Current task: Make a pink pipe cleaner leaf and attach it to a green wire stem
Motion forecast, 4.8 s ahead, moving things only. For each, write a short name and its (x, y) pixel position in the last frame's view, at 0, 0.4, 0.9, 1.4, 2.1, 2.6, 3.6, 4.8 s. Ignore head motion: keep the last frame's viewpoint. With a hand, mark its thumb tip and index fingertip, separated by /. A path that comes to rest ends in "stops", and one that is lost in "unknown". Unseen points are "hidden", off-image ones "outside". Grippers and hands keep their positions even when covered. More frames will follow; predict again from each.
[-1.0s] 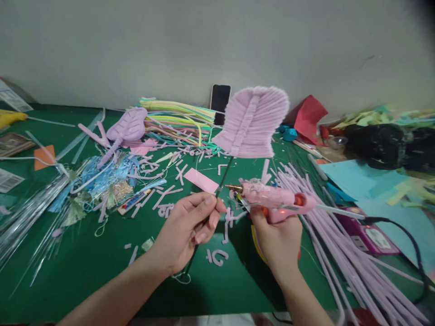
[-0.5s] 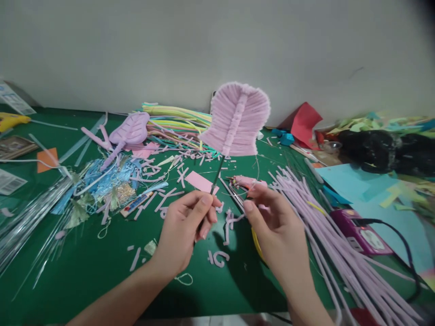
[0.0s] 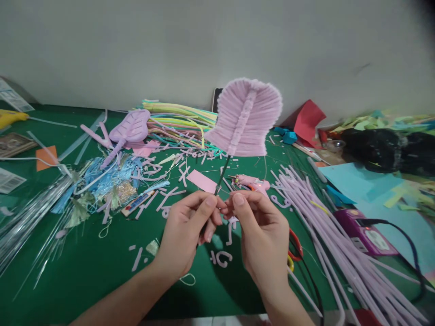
pink pipe cleaner leaf on green wire stem: (243, 120) (247, 120) (248, 120) (245, 121) (218, 146) (221, 159) (221, 184) (222, 198)
left hand: (216, 194)/(224, 209) (217, 196)/(225, 209) (217, 196)/(225, 207) (217, 194)/(224, 208) (220, 216)/(225, 224) (224, 231)/(227, 244) (223, 258)/(228, 278) (191, 259)/(206, 255)
right hand: (235, 195)/(232, 198) (234, 196)/(231, 200) (232, 195)/(230, 200) (228, 197)/(227, 191) (231, 226)/(230, 210) (226, 244)/(221, 235) (227, 248)/(229, 250) (232, 266)/(233, 275)

